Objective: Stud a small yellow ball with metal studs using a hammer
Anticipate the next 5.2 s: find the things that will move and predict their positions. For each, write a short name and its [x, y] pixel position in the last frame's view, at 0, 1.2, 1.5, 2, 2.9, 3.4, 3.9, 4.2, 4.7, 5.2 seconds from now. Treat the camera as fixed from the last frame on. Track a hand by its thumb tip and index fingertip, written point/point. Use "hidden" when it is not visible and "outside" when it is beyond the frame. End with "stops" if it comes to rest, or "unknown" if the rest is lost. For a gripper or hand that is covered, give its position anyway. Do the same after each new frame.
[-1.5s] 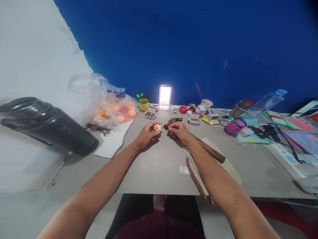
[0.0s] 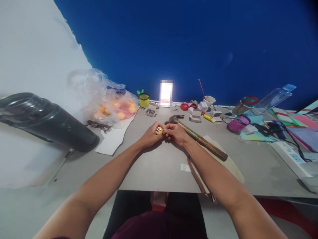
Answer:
small yellow studded ball: [159, 131] [159, 131] [159, 131] [158, 129] [155, 126] [154, 125] stops
wooden-handled claw hammer: [198, 138] [198, 138] [198, 138] [197, 134] [192, 129] [190, 130] stops
left hand: [166, 135]/[162, 131] [165, 135]/[162, 131] [165, 135]/[162, 131] [164, 133]/[162, 126] [160, 129]/[158, 123] stops
right hand: [162, 130]/[164, 130] [161, 131]/[164, 131] [160, 131]/[164, 131] [176, 125]/[180, 123] [173, 120]/[174, 116] [172, 122]/[171, 117] [168, 123]/[168, 120] stops

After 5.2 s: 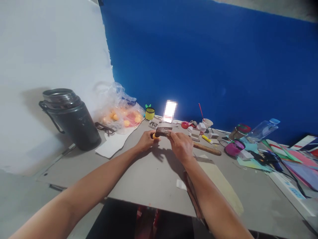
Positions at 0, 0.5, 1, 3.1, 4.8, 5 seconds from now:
wooden-handled claw hammer: [188, 143] [190, 140] [195, 151] stops
left hand: [160, 139]/[159, 137] [159, 138]/[159, 131] [162, 136]/[163, 130] [156, 135]/[156, 133] [162, 142]/[162, 136] [163, 143]/[161, 139]
right hand: [170, 134]/[170, 132] [175, 133]/[174, 131] [178, 140]/[177, 137] [152, 122]/[151, 121] [163, 140]/[165, 139] [162, 141]/[164, 141]

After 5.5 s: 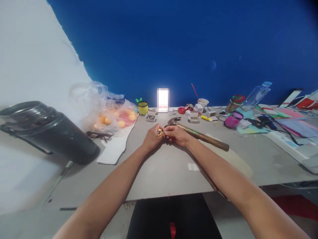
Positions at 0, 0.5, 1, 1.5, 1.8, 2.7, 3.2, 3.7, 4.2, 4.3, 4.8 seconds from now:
small yellow studded ball: [160, 132] [160, 132] [160, 132] [160, 132] [159, 132] [152, 127] [153, 129] [153, 129] [153, 129] [154, 128] [158, 127]
wooden-handled claw hammer: [199, 135] [199, 135] [199, 135] [199, 135] [199, 135] [201, 130] [198, 126] [195, 126] [197, 124] [197, 124] [202, 135]
left hand: [165, 134]/[162, 133] [165, 134]/[163, 133] [165, 134]/[162, 133] [164, 133]/[162, 133] [165, 133]/[162, 133] [159, 129]/[156, 124] [160, 130]/[156, 128] [161, 131]/[157, 128] [161, 131]/[157, 129] [162, 132]/[157, 129] [164, 131]/[162, 123]
right hand: [163, 134]/[165, 133] [163, 133]/[165, 133] [162, 134]/[164, 133] [162, 134]/[164, 133] [161, 133]/[164, 133] [180, 123]/[182, 119] [173, 121]/[174, 117] [171, 123]/[171, 121] [172, 122]/[172, 120] [174, 120]/[175, 117] [179, 127]/[180, 126]

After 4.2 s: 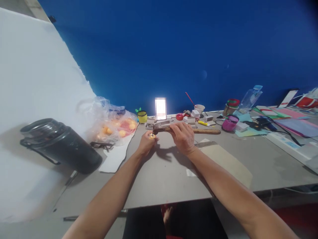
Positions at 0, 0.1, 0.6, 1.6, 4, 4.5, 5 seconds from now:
small yellow studded ball: [152, 137] [152, 136] [156, 135] [160, 137] stops
wooden-handled claw hammer: [187, 130] [188, 130] [198, 140] stops
left hand: [159, 139]/[155, 136] [160, 139]/[156, 136] [161, 138]/[160, 131] [168, 142]/[165, 132] [163, 140]/[161, 139] stops
right hand: [168, 129]/[168, 127] [170, 127]/[171, 125] [177, 133]/[178, 132] [162, 138]/[161, 140] [146, 124]/[144, 124] [148, 125]/[147, 123] [148, 121]/[147, 121]

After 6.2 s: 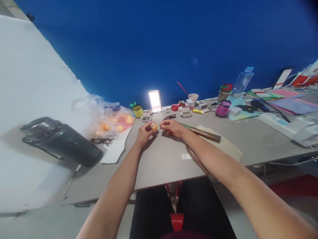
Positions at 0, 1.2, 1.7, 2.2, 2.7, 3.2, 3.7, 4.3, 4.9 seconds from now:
left hand: [158, 130]/[155, 122] [159, 131]/[158, 125] [158, 130]/[158, 125] [159, 131]/[159, 125] [160, 132]/[160, 127] [160, 133]/[161, 128] [161, 135]/[161, 129] [159, 133]/[159, 128] [158, 132]/[158, 126]

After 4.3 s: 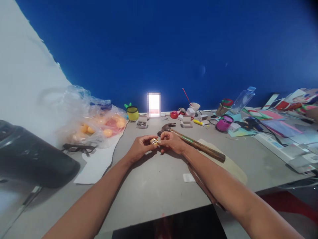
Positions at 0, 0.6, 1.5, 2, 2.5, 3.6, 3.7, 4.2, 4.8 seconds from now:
left hand: [159, 146]/[158, 139] [158, 145]/[157, 136] [157, 140]/[154, 130] [157, 141]/[156, 131] [158, 141]/[156, 131] [155, 140]/[153, 131] [155, 140]/[152, 131] [157, 142]/[154, 130] [154, 138]/[153, 133]
right hand: [157, 142]/[161, 139] [156, 141]/[159, 141] [154, 145]/[150, 141] [155, 143]/[150, 141] [156, 144]/[151, 142] [155, 143]/[152, 135] stops

